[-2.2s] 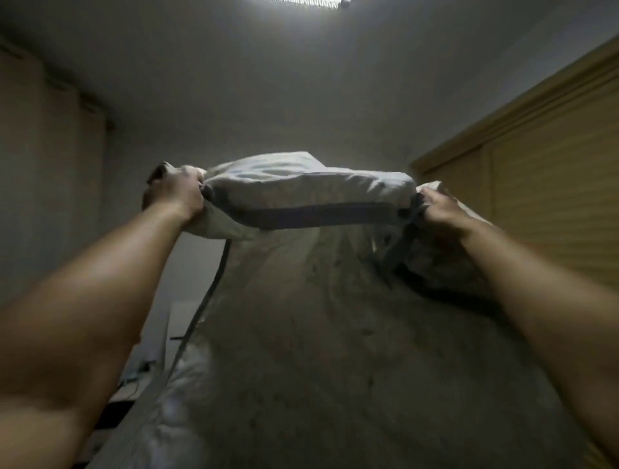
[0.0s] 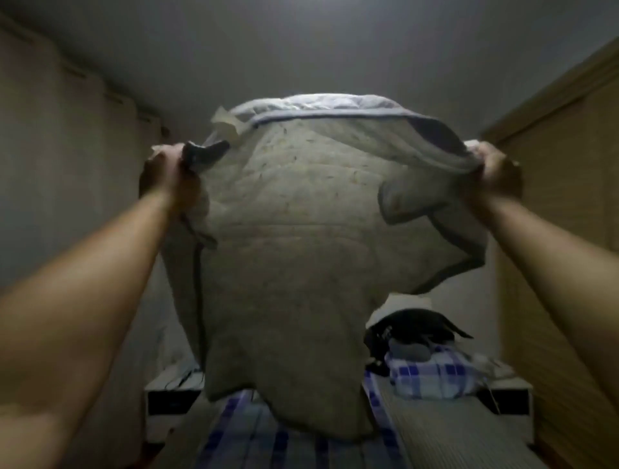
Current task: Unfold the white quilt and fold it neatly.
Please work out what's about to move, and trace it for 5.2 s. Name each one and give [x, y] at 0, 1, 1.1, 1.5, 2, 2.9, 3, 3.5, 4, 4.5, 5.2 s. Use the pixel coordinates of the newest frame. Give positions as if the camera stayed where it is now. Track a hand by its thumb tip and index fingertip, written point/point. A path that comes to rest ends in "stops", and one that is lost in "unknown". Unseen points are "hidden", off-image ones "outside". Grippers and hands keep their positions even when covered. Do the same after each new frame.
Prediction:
white floral quilt: [305, 247] outside outside outside outside outside outside outside outside outside outside
left hand: [202, 158]/[198, 157] outside outside unknown
right hand: [469, 149]/[462, 146] outside unknown

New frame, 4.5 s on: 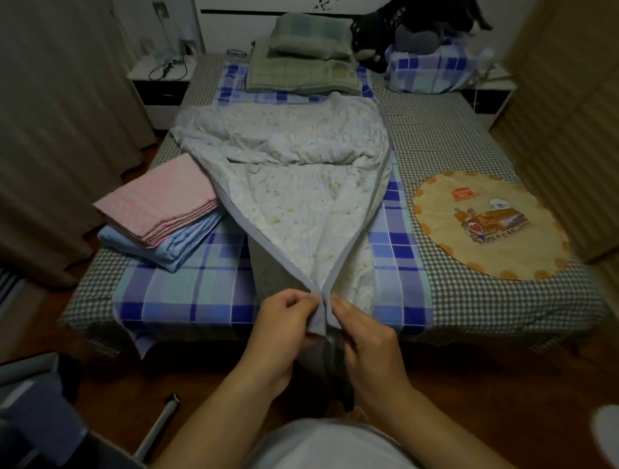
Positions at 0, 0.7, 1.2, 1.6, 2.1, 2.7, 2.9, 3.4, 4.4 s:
white floral quilt: [300, 198] [355, 188] [433, 144] [419, 133] [391, 133] [359, 157] [373, 167] [431, 169] [500, 157]
left hand: [319, 296]/[329, 301] [387, 256]/[394, 243] [529, 116]/[518, 87] [443, 89]/[423, 99] [331, 127]/[318, 136] [318, 135]/[331, 121] [331, 143]/[337, 143] [368, 162]/[362, 170] [455, 139]/[444, 133]
right hand: [331, 329]/[332, 290] [407, 268]/[412, 250] [615, 64]/[613, 45] outside outside outside outside outside outside

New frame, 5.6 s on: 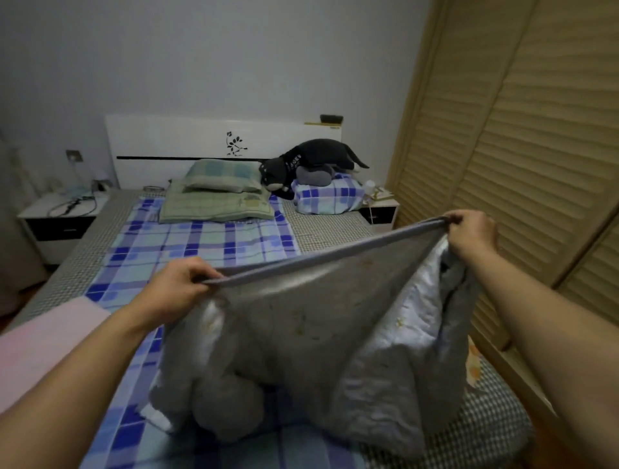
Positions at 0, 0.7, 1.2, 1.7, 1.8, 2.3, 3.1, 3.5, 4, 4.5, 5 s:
white floral quilt: [324, 329] [310, 378] [328, 400] [322, 381] [325, 380] [329, 362] [325, 370] [309, 344] [303, 367] [321, 413] [350, 361]
left hand: [217, 290]/[227, 285] [192, 407]/[192, 403] [334, 384]/[335, 396] [311, 418]/[307, 418] [319, 419]/[310, 403] [299, 413]/[292, 408] [246, 424]/[249, 434] [198, 379]/[203, 362] [176, 369]/[183, 361] [326, 365]/[338, 354] [305, 365]/[297, 356]
right hand: [456, 222]/[444, 215] [411, 300]/[400, 293] [356, 309]/[358, 318] [404, 248]/[398, 257] [407, 245]/[401, 256] [401, 226]/[397, 240] [429, 219]/[425, 226] [423, 234]/[416, 234] [418, 282]/[412, 295] [321, 379]/[313, 353] [404, 242]/[379, 236]

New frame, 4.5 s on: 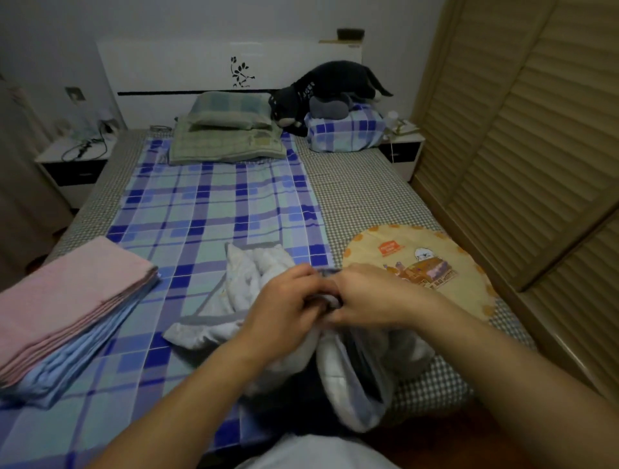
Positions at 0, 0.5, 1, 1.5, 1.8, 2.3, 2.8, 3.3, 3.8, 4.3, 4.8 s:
white floral quilt: [319, 348] [353, 299] [368, 256] [388, 243] [384, 251] [387, 252] [374, 270] [288, 319] [322, 318] [317, 321] [311, 329]
left hand: [326, 302]/[339, 291] [306, 302]/[299, 293] [292, 277]/[294, 267] [374, 267]/[340, 253] [327, 280]/[322, 285] [360, 281]/[335, 278] [252, 255]/[261, 262] [166, 241]/[170, 260] [234, 324]/[226, 339] [204, 309]/[211, 281] [205, 293]/[218, 296]
right hand: [320, 316]/[314, 291] [422, 167]/[393, 160] [450, 67]/[421, 71] [429, 40]/[409, 47] [473, 69]/[437, 65] [467, 46]/[438, 45] [510, 86]/[493, 78] [396, 254]/[388, 255] [429, 209]/[412, 203] [423, 223]/[404, 212] [420, 225]/[405, 226]

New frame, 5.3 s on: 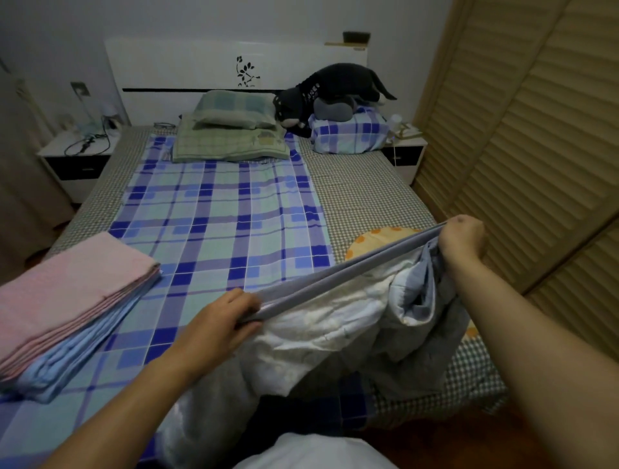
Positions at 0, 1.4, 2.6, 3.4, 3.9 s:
white floral quilt: [329, 329] [325, 328] [353, 282] [334, 271] [343, 276]
left hand: [263, 326]/[262, 317] [293, 301]/[288, 286] [304, 311]/[282, 267] [294, 323]/[295, 325] [239, 308]/[243, 294]
right hand: [461, 223]/[447, 225] [360, 245]/[365, 256] [390, 160]/[386, 173] [363, 166]/[357, 178] [381, 159]/[382, 171]

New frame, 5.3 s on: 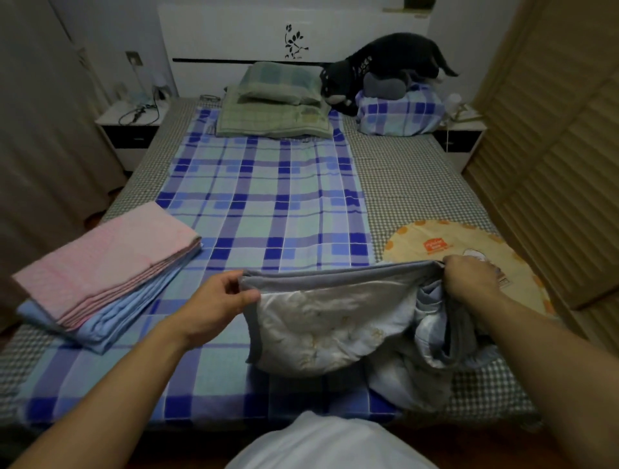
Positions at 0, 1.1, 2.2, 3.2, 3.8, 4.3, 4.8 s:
white floral quilt: [368, 324] [354, 347] [248, 176] [254, 272] [301, 318] [308, 272] [300, 160]
left hand: [259, 294]/[267, 281] [200, 416]/[210, 421] [132, 288]/[132, 283] [254, 345]/[258, 335] [226, 351]/[217, 351] [210, 265]/[201, 258] [185, 172]/[184, 167]
right hand: [451, 269]/[450, 267] [394, 397]/[412, 409] [384, 214]/[384, 204] [247, 313]/[249, 316] [451, 375]/[460, 378] [435, 208]/[431, 222] [541, 81]/[531, 93]

